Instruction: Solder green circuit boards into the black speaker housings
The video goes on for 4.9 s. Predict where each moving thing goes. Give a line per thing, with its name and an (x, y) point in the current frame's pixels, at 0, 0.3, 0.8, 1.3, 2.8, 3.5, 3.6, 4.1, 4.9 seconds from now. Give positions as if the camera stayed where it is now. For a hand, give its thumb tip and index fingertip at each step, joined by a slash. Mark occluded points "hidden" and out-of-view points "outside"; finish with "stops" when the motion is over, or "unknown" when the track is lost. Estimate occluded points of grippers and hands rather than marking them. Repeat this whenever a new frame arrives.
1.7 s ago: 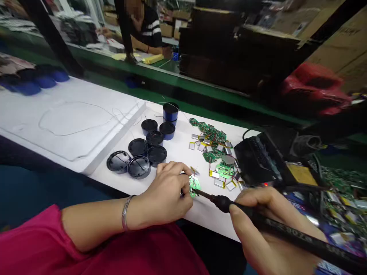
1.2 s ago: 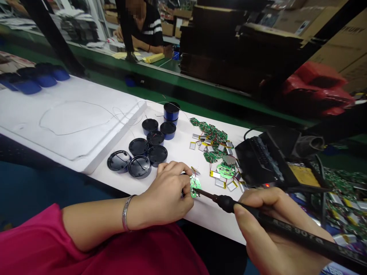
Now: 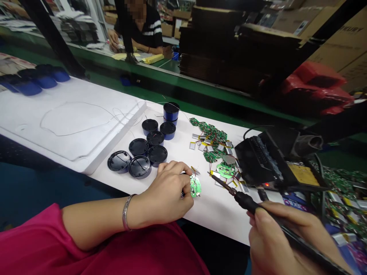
black soldering iron: (275, 227) (247, 224) (252, 226) (249, 214) (319, 265) (287, 252) (272, 243) (258, 234) (235, 229)
round green circuit board: (194, 186) (197, 187) (207, 195) hidden (211, 93) stops
black and blue speaker housing: (185, 188) (188, 190) (202, 199) (218, 100) (207, 100) stops
black and blue speaker housing: (157, 155) (157, 155) (157, 155) (157, 155) (157, 155) (157, 155) (157, 155) (157, 155) (198, 186)
round green circuit board: (226, 170) (226, 170) (226, 170) (226, 170) (229, 168) (221, 173) (222, 177) (216, 178) (203, 186)
left hand: (186, 193)/(184, 198) (186, 192)/(185, 197) (187, 203)/(201, 183) (211, 109)/(217, 99) (225, 177)/(224, 171) (227, 174)/(234, 169) (227, 177)/(232, 169) (212, 172)/(202, 157) (208, 190)/(212, 194)
right hand: (255, 205)/(264, 207) (229, 199)/(238, 192) (236, 203)/(243, 198) (239, 203)/(243, 198) (296, 253)/(326, 261) (253, 209)/(273, 202) (241, 203)/(264, 197) (233, 197)/(253, 194) (214, 197)/(227, 191)

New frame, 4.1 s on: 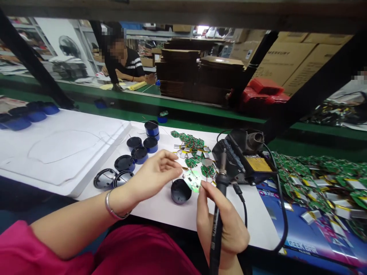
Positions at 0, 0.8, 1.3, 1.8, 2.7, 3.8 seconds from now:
black soldering iron: (218, 216) (206, 219) (215, 218) (215, 219) (206, 153) (203, 155)
round green circuit board: (193, 180) (185, 190) stops
left hand: (182, 172)/(175, 162) (185, 191)/(189, 194) (186, 193)/(189, 196) (187, 193)/(189, 196) (186, 193)/(185, 198) (184, 192)/(183, 198)
right hand: (202, 191)/(208, 183) (191, 196)/(196, 187) (194, 193)/(203, 183) (195, 194)/(203, 184) (197, 144)/(198, 147) (193, 144)/(194, 150)

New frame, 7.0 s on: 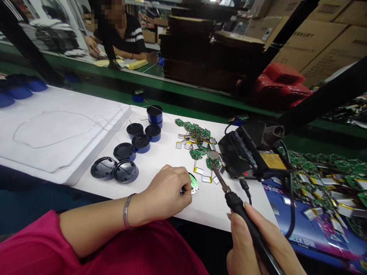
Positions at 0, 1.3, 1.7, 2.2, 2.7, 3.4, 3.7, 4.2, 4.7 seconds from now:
black soldering iron: (248, 222) (212, 220) (215, 217) (276, 210) (264, 195) (260, 189) (259, 194) (263, 197) (265, 199)
right hand: (228, 219)/(231, 211) (200, 194)/(205, 185) (202, 194)/(207, 184) (248, 186)/(247, 191) (227, 182)/(236, 193) (222, 180)/(232, 190) (220, 184)/(230, 193) (224, 186)/(236, 193) (231, 174)/(235, 169)

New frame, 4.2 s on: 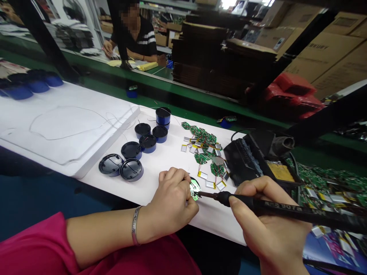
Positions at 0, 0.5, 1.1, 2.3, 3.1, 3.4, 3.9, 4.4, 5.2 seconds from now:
black soldering iron: (272, 209) (273, 210) (246, 209) (241, 193) (274, 235) (298, 253) (307, 260) (255, 221) (239, 208)
black and blue speaker housing: (190, 189) (191, 189) (196, 193) (195, 97) (189, 105) stops
round green circuit board: (194, 189) (195, 190) (200, 192) hidden (190, 102) stops
black and blue speaker housing: (131, 170) (131, 170) (131, 170) (131, 170) (179, 189) (194, 190) stops
round green circuit board: hidden hidden hidden hidden hidden hidden (218, 147) (221, 170) (222, 169)
left hand: (187, 197)/(188, 201) (187, 196)/(187, 200) (189, 205)/(193, 187) (191, 108)/(192, 99) (173, 197)/(185, 183) (223, 169)/(216, 163) (218, 146)/(216, 149) (226, 165)/(214, 162) (198, 201)/(190, 174)
right hand: (231, 193)/(243, 201) (238, 182)/(242, 178) (226, 183)/(232, 178) (230, 181)/(236, 178) (254, 205)/(267, 203) (271, 230)/(293, 231) (269, 219)/(296, 214) (228, 183)/(247, 171) (225, 177)/(241, 168)

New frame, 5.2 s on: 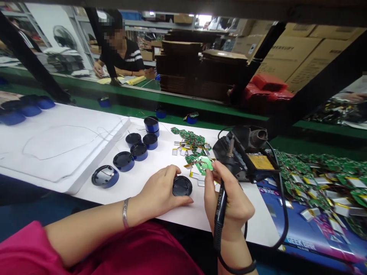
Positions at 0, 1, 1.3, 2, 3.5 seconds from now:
black soldering iron: (221, 199) (206, 212) (207, 213) (222, 216) (227, 211)
round green circuit board: (204, 165) (185, 186) (185, 188) (185, 191) (186, 194)
left hand: (190, 200)/(180, 175) (186, 186)/(185, 186) (189, 186)/(195, 187) (189, 188)/(194, 191) (190, 188)/(193, 191)
right hand: (209, 173)/(217, 162) (193, 191)/(196, 179) (194, 191)/(198, 179) (197, 186)/(205, 174) (199, 188)/(208, 174)

